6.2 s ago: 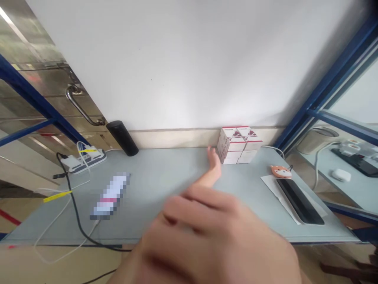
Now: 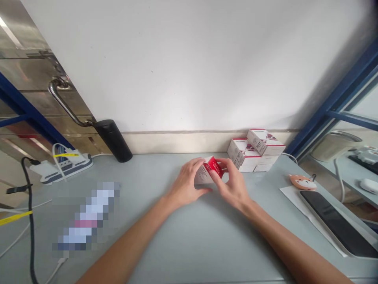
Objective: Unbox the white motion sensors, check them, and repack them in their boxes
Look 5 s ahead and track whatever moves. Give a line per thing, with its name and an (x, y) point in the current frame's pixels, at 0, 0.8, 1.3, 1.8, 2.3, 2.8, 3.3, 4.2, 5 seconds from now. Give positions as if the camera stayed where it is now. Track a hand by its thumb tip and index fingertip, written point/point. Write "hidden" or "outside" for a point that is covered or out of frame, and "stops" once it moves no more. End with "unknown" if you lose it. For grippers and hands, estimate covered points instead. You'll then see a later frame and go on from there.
white and red sensor box: (208, 171) (207, 167) (200, 169) (198, 169) (178, 165) stops
white motion sensor: hidden hidden hidden (217, 160) (218, 165) (208, 180) (207, 179) (218, 195) (214, 194)
clear plastic bag: hidden hidden hidden (220, 159) (220, 163) (231, 154) (225, 154) (218, 163) (218, 163)
left hand: (208, 187)/(205, 160) (199, 178)/(202, 159) (191, 174)/(206, 161) (196, 177)/(203, 156) (200, 167)/(204, 159) (207, 178)/(211, 171) (202, 173)/(213, 169) (210, 187)/(226, 187) (206, 187)/(223, 183)
right hand: (211, 172)/(216, 162) (231, 166)/(215, 165) (214, 173)/(211, 170) (235, 158)/(229, 158) (238, 151)/(234, 156) (254, 146)/(251, 149) (236, 154)/(237, 148) (271, 135)/(266, 142) (289, 135)/(293, 147)

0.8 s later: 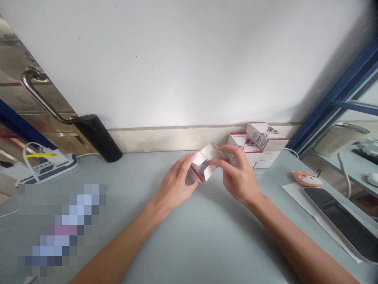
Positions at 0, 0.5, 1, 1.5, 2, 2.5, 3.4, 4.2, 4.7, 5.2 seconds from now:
white and red sensor box: (201, 165) (193, 167) (191, 168) (168, 165) stops
white motion sensor: hidden hidden (212, 157) (213, 163) (202, 180) (202, 178) (214, 197) (209, 195) stops
clear plastic bag: hidden hidden (216, 156) (216, 161) (228, 150) (221, 150) (214, 161) stops
left hand: (193, 177)/(195, 156) (184, 173)/(199, 159) (189, 176)/(196, 153) (193, 166)/(197, 156) (201, 178)/(206, 169) (195, 173)/(208, 168) (205, 188)/(223, 187) (200, 188)/(219, 182) stops
right hand: (228, 164)/(210, 163) (209, 172)/(206, 169) (232, 154)/(226, 154) (236, 146)/(232, 153) (254, 140)/(251, 143) (234, 150)/(235, 144) (273, 127)/(267, 135) (293, 126)/(298, 140) (290, 132)/(293, 143) (288, 133)/(289, 142)

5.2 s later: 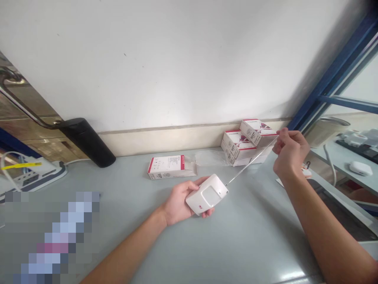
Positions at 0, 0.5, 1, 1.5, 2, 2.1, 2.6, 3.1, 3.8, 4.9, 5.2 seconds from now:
white motion sensor: (207, 195) (202, 187) (199, 185) (187, 172) (187, 173) (187, 173) (197, 175) (198, 176) (202, 169) (205, 176) (189, 163)
clear plastic bag: (211, 161) (211, 161) (211, 161) (210, 157) (209, 152) (209, 151) (211, 148) (210, 151) (207, 157) (206, 170) (187, 163)
left hand: (199, 188)/(216, 182) (194, 182)/(209, 177) (192, 180)/(205, 178) (179, 169)/(189, 163) (180, 169)/(194, 165) (181, 169)/(194, 166) (188, 168)/(195, 155) (191, 168)/(201, 163) (204, 178)/(200, 160) (209, 194)/(207, 176) (194, 167)/(197, 163)
right hand: (280, 128)/(282, 137) (244, 142)/(249, 153) (214, 166)/(221, 176) (223, 160)/(220, 163) (224, 155)/(220, 154) (225, 155)/(220, 153) (227, 152)/(222, 151) (226, 153)/(225, 144) (210, 173)/(207, 172) (209, 198)/(204, 183) (208, 171)/(211, 177)

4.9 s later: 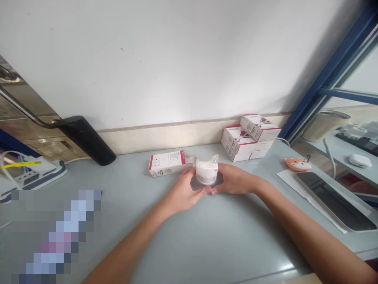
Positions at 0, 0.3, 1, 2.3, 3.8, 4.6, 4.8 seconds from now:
white and red sensor box: (167, 163) (167, 163) (167, 163) (167, 163) (189, 165) (189, 176) (193, 175)
white motion sensor: (206, 171) (190, 159) (198, 156) (202, 155) (205, 159) hidden hidden
clear plastic bag: (207, 166) (188, 158) (196, 155) (199, 154) (209, 158) hidden hidden
left hand: (210, 188)/(208, 172) (195, 162)/(197, 158) (195, 165)/(174, 145) (186, 155)/(192, 165) (195, 173)/(192, 156) (201, 176)/(191, 149) (204, 176)/(191, 151)
right hand: (210, 193)/(205, 178) (209, 166)/(212, 172) (214, 154)/(216, 156) (218, 151)/(221, 159) (205, 167)/(210, 150) (200, 181)/(195, 160) (202, 177)/(210, 159)

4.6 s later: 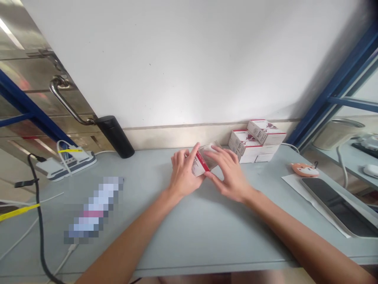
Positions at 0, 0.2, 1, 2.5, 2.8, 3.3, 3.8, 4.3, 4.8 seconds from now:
white and red sensor box: (199, 163) (202, 161) (206, 165) (200, 155) (186, 153) (176, 151) (173, 153) stops
white and red sensor box: (244, 142) (244, 142) (244, 142) (244, 142) (244, 142) (244, 141) (240, 139) (208, 161) (231, 168)
left hand: (208, 171)/(200, 146) (210, 170)/(200, 147) (212, 171)/(204, 149) (201, 170)/(202, 159) (190, 164)/(191, 151) (174, 157)/(172, 148) (171, 160)/(172, 148) (211, 166)/(194, 148) (210, 175)/(217, 160)
right hand: (207, 173)/(204, 155) (209, 169)/(216, 154) (215, 163)/(207, 158) (241, 154)/(240, 139) (241, 153)/(240, 139) (241, 150)/(239, 139) (235, 145)/(240, 134) (219, 160)/(216, 148) (236, 143)/(228, 156)

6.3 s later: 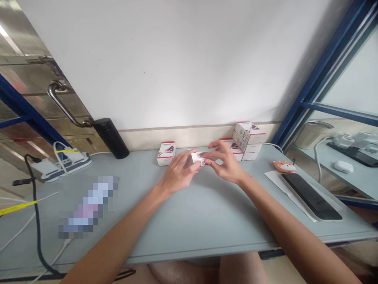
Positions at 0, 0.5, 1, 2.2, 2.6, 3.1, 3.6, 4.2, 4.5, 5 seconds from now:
left hand: (194, 168)/(201, 165) (193, 168)/(202, 163) (191, 164)/(195, 159) (194, 166)/(200, 160) (194, 164)/(198, 157) (193, 165)/(198, 157) (194, 165)/(199, 159) (192, 165)/(196, 157) stops
right hand: (205, 161)/(201, 159) (203, 164)/(201, 159) (226, 146)/(227, 147) (206, 165)/(201, 163) (208, 159)/(206, 157) (204, 164)/(202, 155) (203, 165)/(207, 162) (204, 165)/(198, 162) (204, 163)/(201, 158) (206, 161)/(203, 157)

